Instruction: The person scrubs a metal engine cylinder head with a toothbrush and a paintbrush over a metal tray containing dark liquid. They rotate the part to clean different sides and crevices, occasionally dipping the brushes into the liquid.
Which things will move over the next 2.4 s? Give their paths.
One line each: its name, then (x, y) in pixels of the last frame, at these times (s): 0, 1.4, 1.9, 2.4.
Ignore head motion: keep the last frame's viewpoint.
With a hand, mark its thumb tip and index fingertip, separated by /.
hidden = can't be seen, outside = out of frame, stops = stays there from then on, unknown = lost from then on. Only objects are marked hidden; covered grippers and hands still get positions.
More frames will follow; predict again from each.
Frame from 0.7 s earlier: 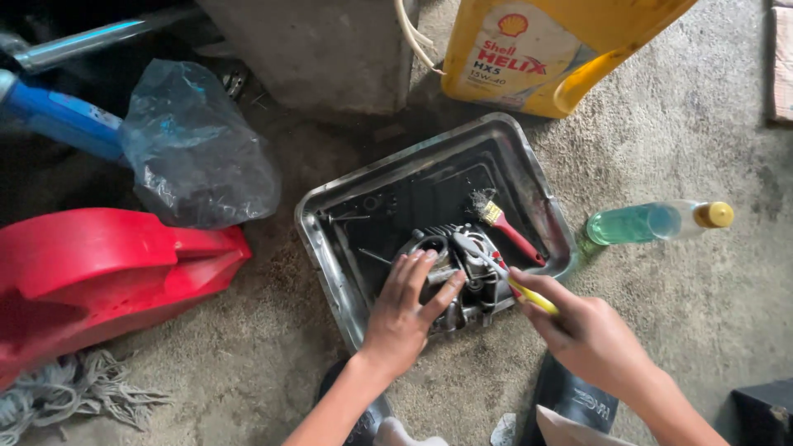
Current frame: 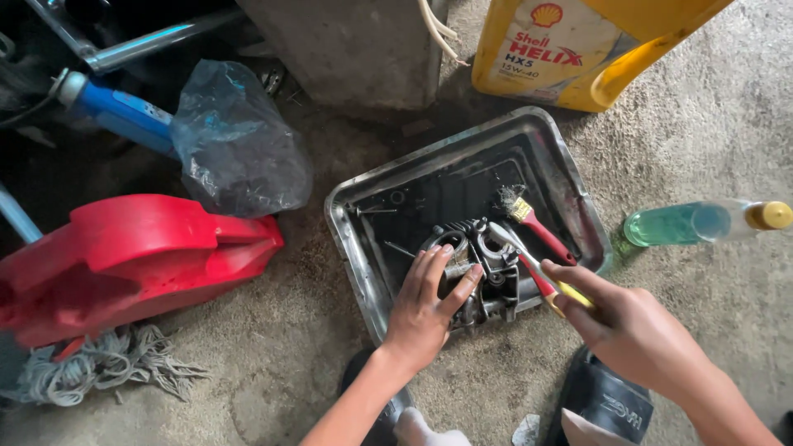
yellow-handled toothbrush: (543, 268) (539, 256) (521, 272) (506, 290)
left hand: (437, 294)/(481, 270) (440, 296)/(484, 297) (438, 288)/(474, 284) (455, 294)/(472, 260)
right hand: (560, 308)/(545, 272) (610, 265)/(571, 236) (581, 332)/(548, 275) (527, 344)/(513, 304)

